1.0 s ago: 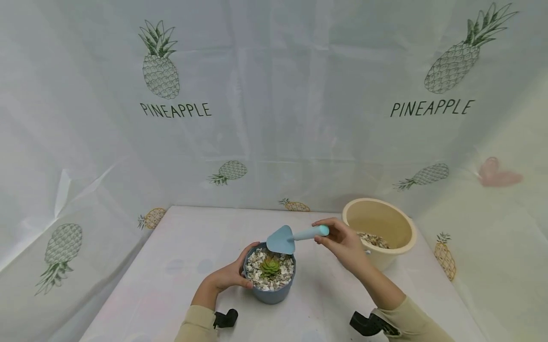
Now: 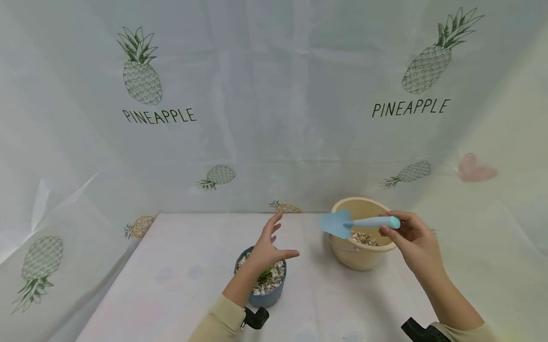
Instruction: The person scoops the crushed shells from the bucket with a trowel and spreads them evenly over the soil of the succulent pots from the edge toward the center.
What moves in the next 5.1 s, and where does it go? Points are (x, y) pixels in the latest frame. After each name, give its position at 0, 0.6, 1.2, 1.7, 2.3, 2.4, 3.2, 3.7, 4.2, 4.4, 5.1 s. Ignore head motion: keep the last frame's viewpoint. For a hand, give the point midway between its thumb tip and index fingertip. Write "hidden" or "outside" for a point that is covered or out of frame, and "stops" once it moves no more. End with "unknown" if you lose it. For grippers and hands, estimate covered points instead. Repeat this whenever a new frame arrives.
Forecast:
light blue trowel: (356, 223) (387, 222) (379, 229) (369, 231) (370, 235) (370, 235) (371, 237) (375, 233) (376, 232) (377, 231) (388, 224)
left hand: (293, 232) (344, 243) (351, 237) (350, 236) (350, 237) (350, 237) (351, 237) (350, 236) (349, 235) (348, 235) (344, 227)
right hand: (391, 226) (413, 229) (400, 231) (389, 235) (389, 237) (388, 237) (390, 228) (404, 224) (410, 224) (412, 224) (428, 219)

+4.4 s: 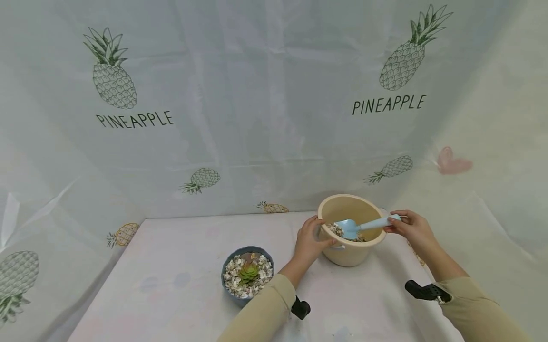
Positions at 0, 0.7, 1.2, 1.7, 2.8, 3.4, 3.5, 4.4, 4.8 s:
light blue trowel: (361, 227) (371, 219) (357, 217) (322, 229) (278, 255) (278, 263) (279, 263) (290, 263) (292, 262)
left hand: (334, 232) (329, 224) (307, 216) (273, 233) (226, 270) (236, 268) (237, 267) (239, 272) (242, 275)
right hand: (394, 218) (410, 213) (395, 210) (359, 220) (311, 256) (311, 265) (312, 265) (323, 265) (324, 263)

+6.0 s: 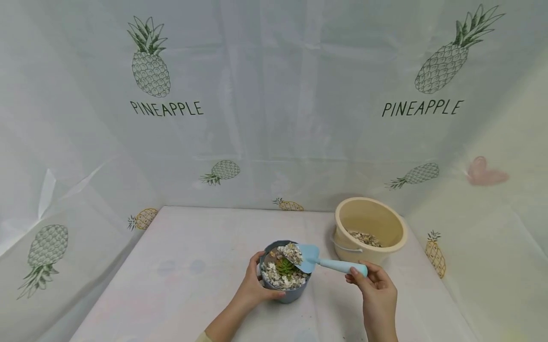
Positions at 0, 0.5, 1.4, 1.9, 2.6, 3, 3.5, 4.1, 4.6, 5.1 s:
light blue trowel: (323, 261) (314, 262) (308, 267) (303, 262) (304, 267) (303, 259) (306, 251) (307, 258) (309, 248) (309, 248)
right hand: (358, 268) (350, 267) (338, 265) (328, 257) (328, 261) (324, 251) (327, 243) stops

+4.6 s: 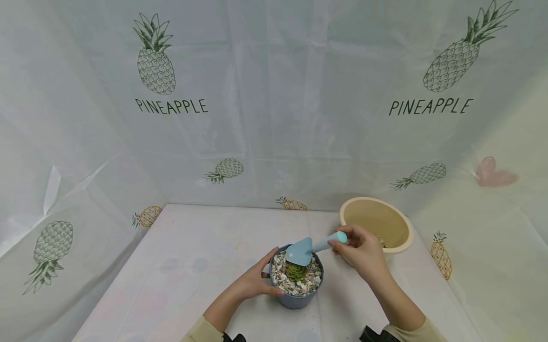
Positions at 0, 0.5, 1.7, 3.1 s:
light blue trowel: (314, 248) (314, 248) (362, 240) (389, 243)
right hand: (335, 241) (335, 244) (392, 237) (416, 246)

